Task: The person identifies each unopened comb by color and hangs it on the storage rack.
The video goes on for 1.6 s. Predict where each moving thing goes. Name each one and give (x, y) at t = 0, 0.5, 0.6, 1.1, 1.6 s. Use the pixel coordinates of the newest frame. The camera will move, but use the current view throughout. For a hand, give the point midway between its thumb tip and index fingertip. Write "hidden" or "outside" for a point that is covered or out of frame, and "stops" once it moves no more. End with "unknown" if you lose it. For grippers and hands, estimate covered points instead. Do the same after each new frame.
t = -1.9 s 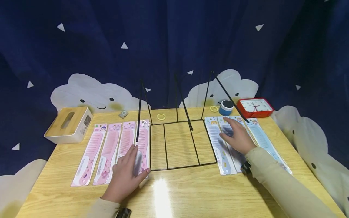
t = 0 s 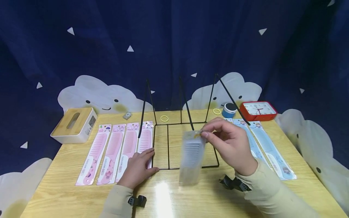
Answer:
packaged pale blue wide-tooth comb: (191, 157) (191, 156) (190, 156) (186, 141) (181, 106)
right hand: (205, 133) (203, 131) (202, 131) (195, 110) (187, 81)

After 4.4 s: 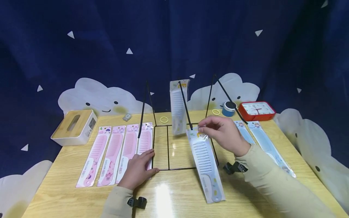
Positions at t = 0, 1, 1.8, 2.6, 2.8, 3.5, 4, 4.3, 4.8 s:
packaged pale blue wide-tooth comb: (205, 162) (191, 158) (182, 123) (180, 108) stops
packaged blue fine-tooth comb: (247, 137) (247, 137) (247, 137) hidden hidden (247, 148) (246, 156) (242, 157) (207, 163)
right hand: (201, 127) (198, 129) (187, 94) (196, 92) (209, 103) (240, 124) (234, 130) (229, 128) (203, 134)

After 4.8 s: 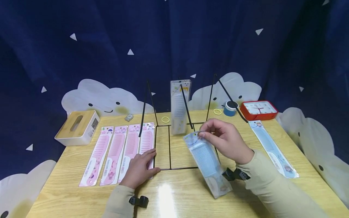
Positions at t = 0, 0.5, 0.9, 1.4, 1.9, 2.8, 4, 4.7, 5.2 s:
packaged blue fine-tooth comb: (207, 162) (194, 155) (187, 129) (181, 116) (179, 111) stops
packaged blue fine-tooth comb: (272, 148) (272, 148) (272, 148) (272, 148) (272, 148) (257, 128) (208, 157) (194, 157) (184, 123)
right hand: (203, 133) (200, 127) (192, 105) (188, 90) (208, 102) (260, 122) (211, 124) (198, 124) (189, 96)

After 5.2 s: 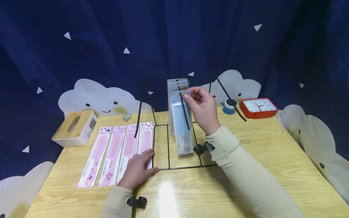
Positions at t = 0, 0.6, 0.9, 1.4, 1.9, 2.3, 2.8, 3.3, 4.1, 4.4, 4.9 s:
packaged blue fine-tooth comb: (182, 123) (181, 117) (180, 114) stops
left hand: (158, 160) (159, 161) (159, 161) (158, 160) (157, 160) (157, 161) (157, 161) (157, 161) (158, 161) (158, 160) (147, 140)
right hand: (187, 95) (186, 90) (187, 91) (190, 95) (204, 114) (212, 139) (216, 152) stops

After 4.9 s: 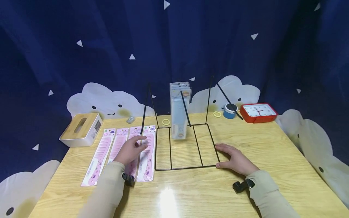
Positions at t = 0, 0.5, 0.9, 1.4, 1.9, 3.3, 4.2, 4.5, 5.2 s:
packaged pink wide-tooth comb: (147, 152) (147, 152) (147, 154) (147, 156) (146, 164) (141, 176) (144, 150) (148, 128) (151, 111)
left hand: (149, 142) (146, 131) (150, 132) (150, 133) (148, 134) (139, 136) (143, 115) (147, 96) (140, 102)

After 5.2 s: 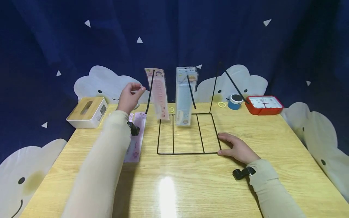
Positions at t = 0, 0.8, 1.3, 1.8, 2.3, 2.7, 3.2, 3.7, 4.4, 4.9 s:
packaged pink fine-tooth comb: (136, 138) (138, 146) (139, 153) (137, 150) (144, 152) (149, 147) (151, 141) (155, 110) (157, 98) (155, 98)
left hand: (145, 88) (143, 121) (144, 125) (140, 116) (141, 120) (145, 115) (147, 109) (151, 83) (147, 77) (133, 120)

